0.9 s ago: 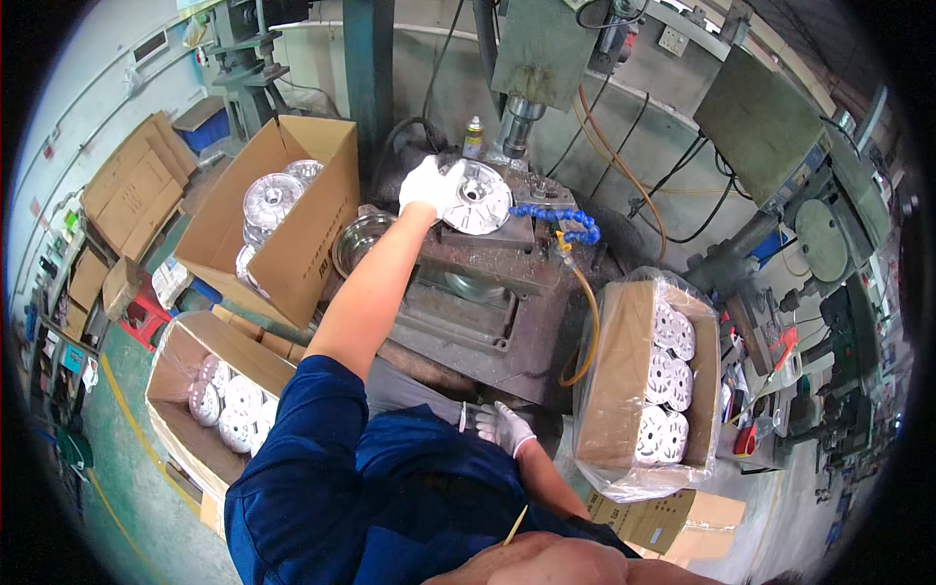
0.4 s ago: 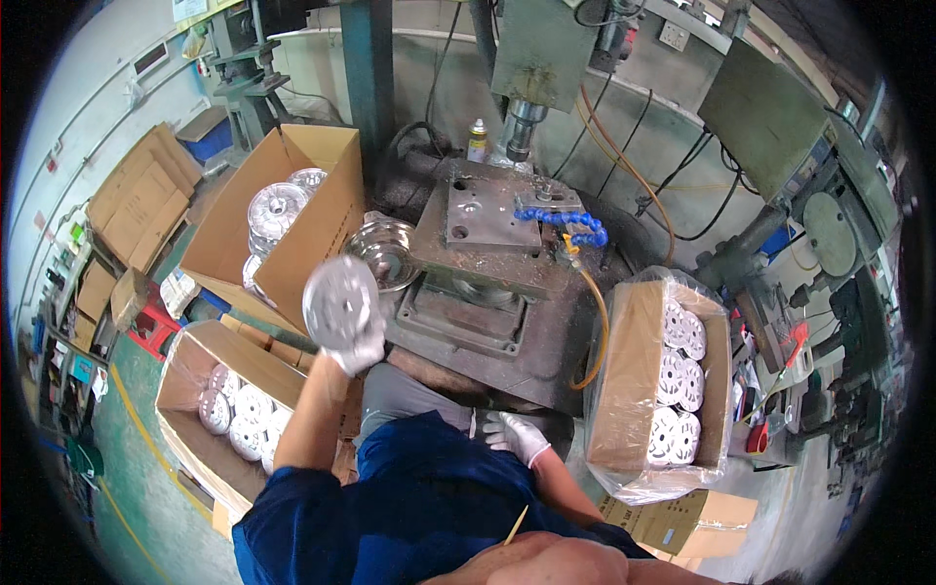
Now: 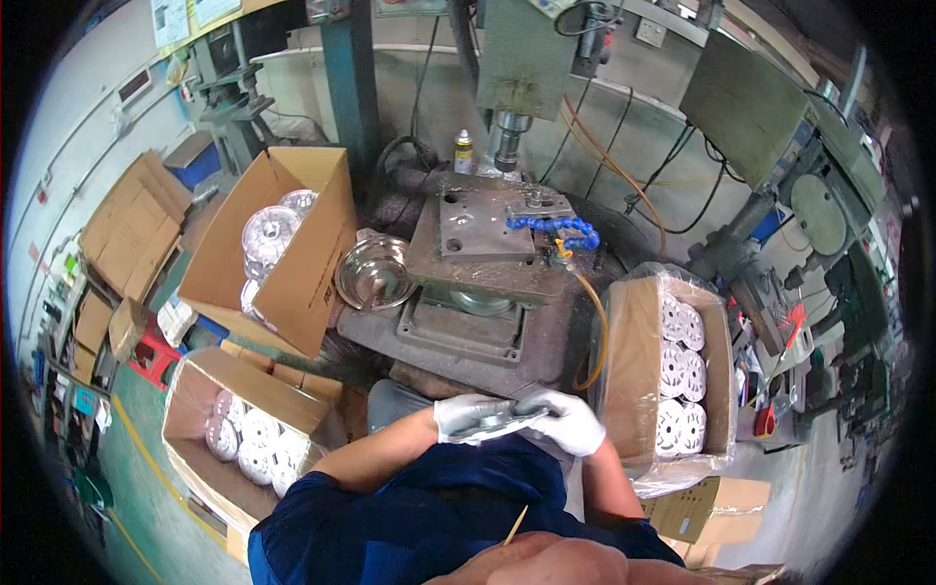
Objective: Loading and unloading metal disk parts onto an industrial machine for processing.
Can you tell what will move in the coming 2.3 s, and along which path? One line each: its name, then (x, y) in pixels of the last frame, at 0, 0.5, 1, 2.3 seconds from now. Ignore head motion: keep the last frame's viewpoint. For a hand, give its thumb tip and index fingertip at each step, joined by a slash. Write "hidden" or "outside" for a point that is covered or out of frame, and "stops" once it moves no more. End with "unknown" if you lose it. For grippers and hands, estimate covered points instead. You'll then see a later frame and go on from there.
round silver metal disk: (497, 426) (738, 381) (696, 326) hidden
left hand: (503, 398)/(514, 420) (427, 367)/(440, 389) (404, 366)/(414, 383) (245, 436)/(243, 436)
right hand: (532, 425)/(525, 409) (742, 399)/(739, 400) (709, 337)/(706, 336) (712, 370)/(685, 362)

